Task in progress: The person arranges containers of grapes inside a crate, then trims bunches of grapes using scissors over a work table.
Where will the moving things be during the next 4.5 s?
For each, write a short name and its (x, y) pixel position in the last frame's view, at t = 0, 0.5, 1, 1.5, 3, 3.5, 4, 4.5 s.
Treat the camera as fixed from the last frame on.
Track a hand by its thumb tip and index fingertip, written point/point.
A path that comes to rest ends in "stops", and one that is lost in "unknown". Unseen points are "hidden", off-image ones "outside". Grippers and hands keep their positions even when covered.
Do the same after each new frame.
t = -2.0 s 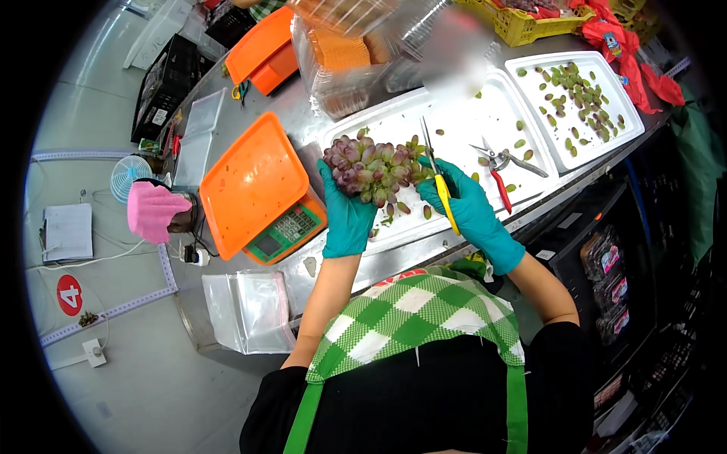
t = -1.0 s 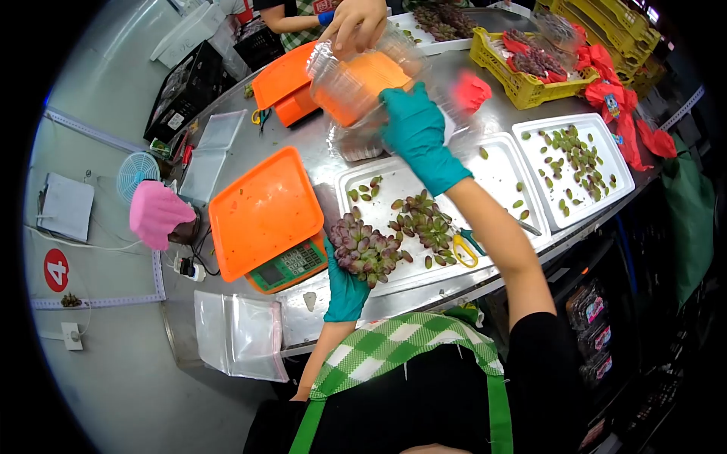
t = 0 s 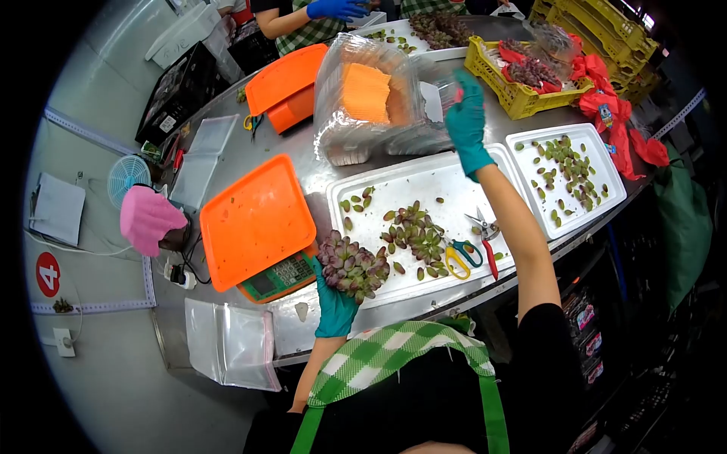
purple-green grape bunch: (353, 267) (357, 256) (361, 256) (368, 252) (380, 251) (376, 257) (367, 248) (370, 249)
red paper wrapper: (458, 94) (475, 113) (486, 125) stops
left hand: (315, 262)/(341, 244) (321, 250)/(344, 234) (324, 248)/(352, 234) (330, 243)/(356, 226) (347, 254)/(371, 236) (376, 275)/(352, 238) (336, 261)/(333, 233) (317, 262)/(321, 236)
right hand: (455, 97)/(457, 74) (467, 128)/(468, 129) (417, 80)/(432, 55) (363, 112)/(374, 99) (415, 231)/(382, 224) (414, 239)/(377, 221) (380, 237)/(347, 232) (380, 243)/(353, 242)

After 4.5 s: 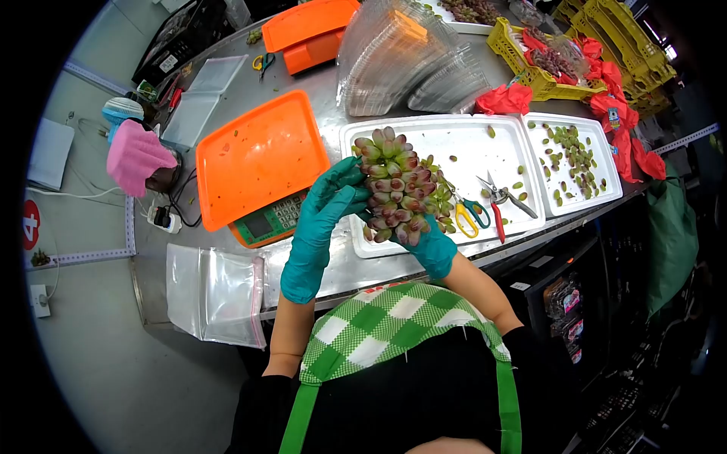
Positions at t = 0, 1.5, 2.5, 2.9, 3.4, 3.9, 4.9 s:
purple-green grape bunch: (394, 187) (345, 197) (232, 156) (256, 151) stops
left hand: (347, 187)/(351, 162) (324, 191)/(346, 175) (219, 154)/(227, 146) (250, 152)/(235, 130) (317, 245)/(309, 227) (372, 251)/(368, 237) (368, 244)/(369, 236)
right hand: (406, 183)/(374, 180) (393, 169)/(365, 221) (451, 190)/(425, 202) (469, 193)/(461, 195) (443, 204)/(442, 196) (440, 201)/(443, 198) (448, 200)/(448, 199)

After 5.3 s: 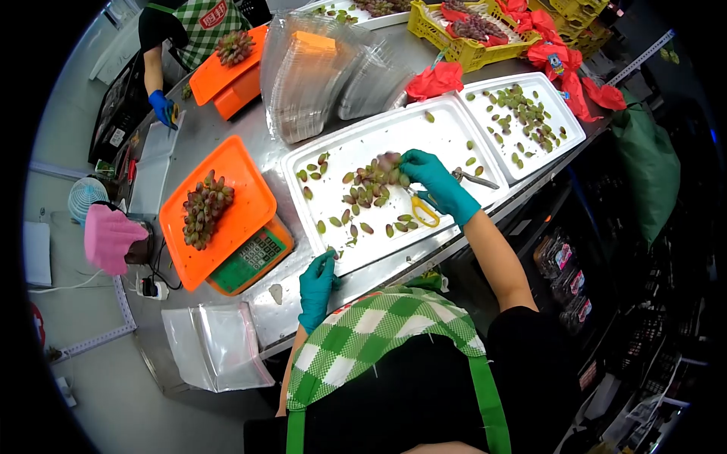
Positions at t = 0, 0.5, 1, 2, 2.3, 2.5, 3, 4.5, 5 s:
red paper wrapper: hidden hidden hidden (486, 37) (487, 36) (491, 48) (499, 89) (392, 183) (432, 174)
small green grape cluster: (390, 171) (380, 181) (365, 212) (349, 229) (345, 233) stops
left hand: (332, 261)/(334, 254) (330, 260)/(334, 254) (358, 247)/(356, 239) (398, 183)/(390, 184) (404, 182)/(397, 178) (411, 194)/(405, 186) (405, 214)/(408, 191) (400, 182)/(368, 160) (430, 188)/(413, 149)
right hand: (402, 166)/(396, 168) (392, 177)/(389, 179) (379, 197)/(382, 193) (494, 44)/(493, 16) (491, 41)/(489, 20) (495, 21)/(498, 10) (528, 100)/(519, 95) (428, 164)/(387, 164) unknown

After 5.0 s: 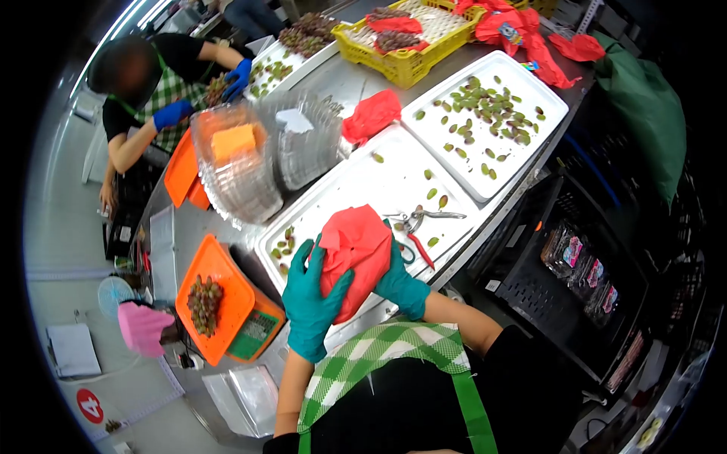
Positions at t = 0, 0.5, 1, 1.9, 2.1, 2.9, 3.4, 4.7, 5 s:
red-handled pruning shears: (412, 222) (412, 222) (412, 222) (412, 222) (410, 226) (367, 259) (372, 267) (375, 267) (367, 267)
large pink-red grape bunch: hidden (379, 223) (397, 227) (310, 278) (316, 278) (315, 284) (318, 284) (317, 292) (324, 294)
red paper wrapper: (354, 255) (301, 242) outside hidden hidden hidden hidden hidden hidden
left hand: (350, 274)/(322, 243) (281, 258)/(267, 249) outside (287, 276)/(317, 254) (286, 281)/(309, 262) (292, 291)/(312, 272) (304, 291)/(305, 274) (294, 301)/(316, 282) (303, 303)/(319, 286)

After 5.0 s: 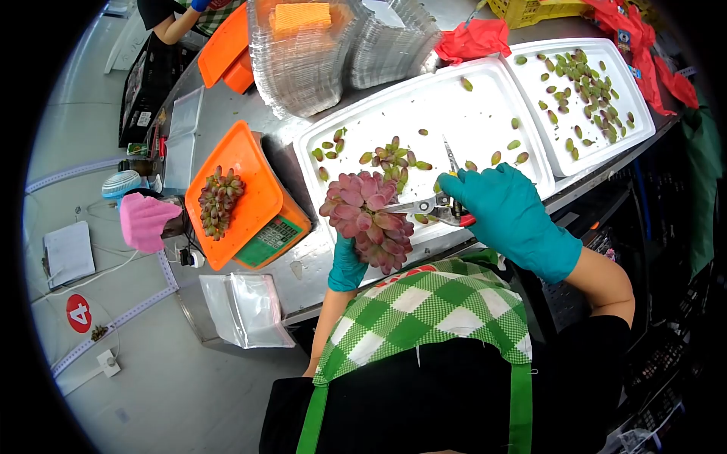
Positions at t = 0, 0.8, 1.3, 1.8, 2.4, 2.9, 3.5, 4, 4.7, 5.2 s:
red-handled pruning shears: (440, 207) (434, 212) (436, 205) (437, 204) (490, 170) (456, 202) (449, 202) (462, 205) (446, 204) (454, 203)
large pink-red grape bunch: (368, 218) (374, 221) (379, 221) (383, 222) (369, 203) (365, 196) (366, 221) (378, 234) (377, 220) (378, 219)
left hand: (344, 224)/(364, 206) (348, 223)/(378, 214) (344, 219)/(384, 208) (352, 221)/(382, 212) (339, 197)/(369, 176) (340, 195)/(364, 175) (340, 214)/(367, 195) (352, 222)/(385, 205) (353, 212)/(380, 194) (360, 210)/(378, 194)
right hand: (476, 205)/(457, 189) (465, 216)/(442, 193) (474, 194)/(451, 172) (472, 197)/(460, 185) (503, 182)/(496, 163) (465, 233)/(463, 206) (461, 239)/(451, 226) (477, 256)/(462, 236) (468, 239)/(465, 236) (482, 228)/(462, 201)

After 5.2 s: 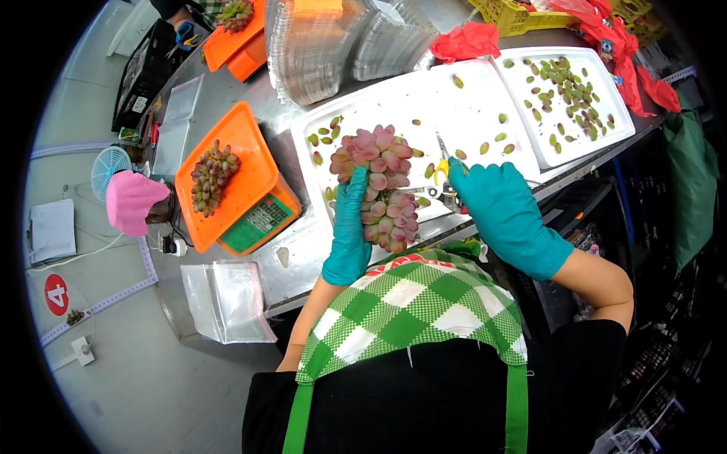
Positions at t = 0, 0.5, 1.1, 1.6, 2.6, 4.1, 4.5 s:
right hand: (479, 191)/(460, 164) (467, 191)/(456, 176) (468, 199)/(458, 187) (465, 200)/(457, 191) (465, 191)/(452, 173) (462, 183)/(454, 171) (469, 190)/(455, 169)

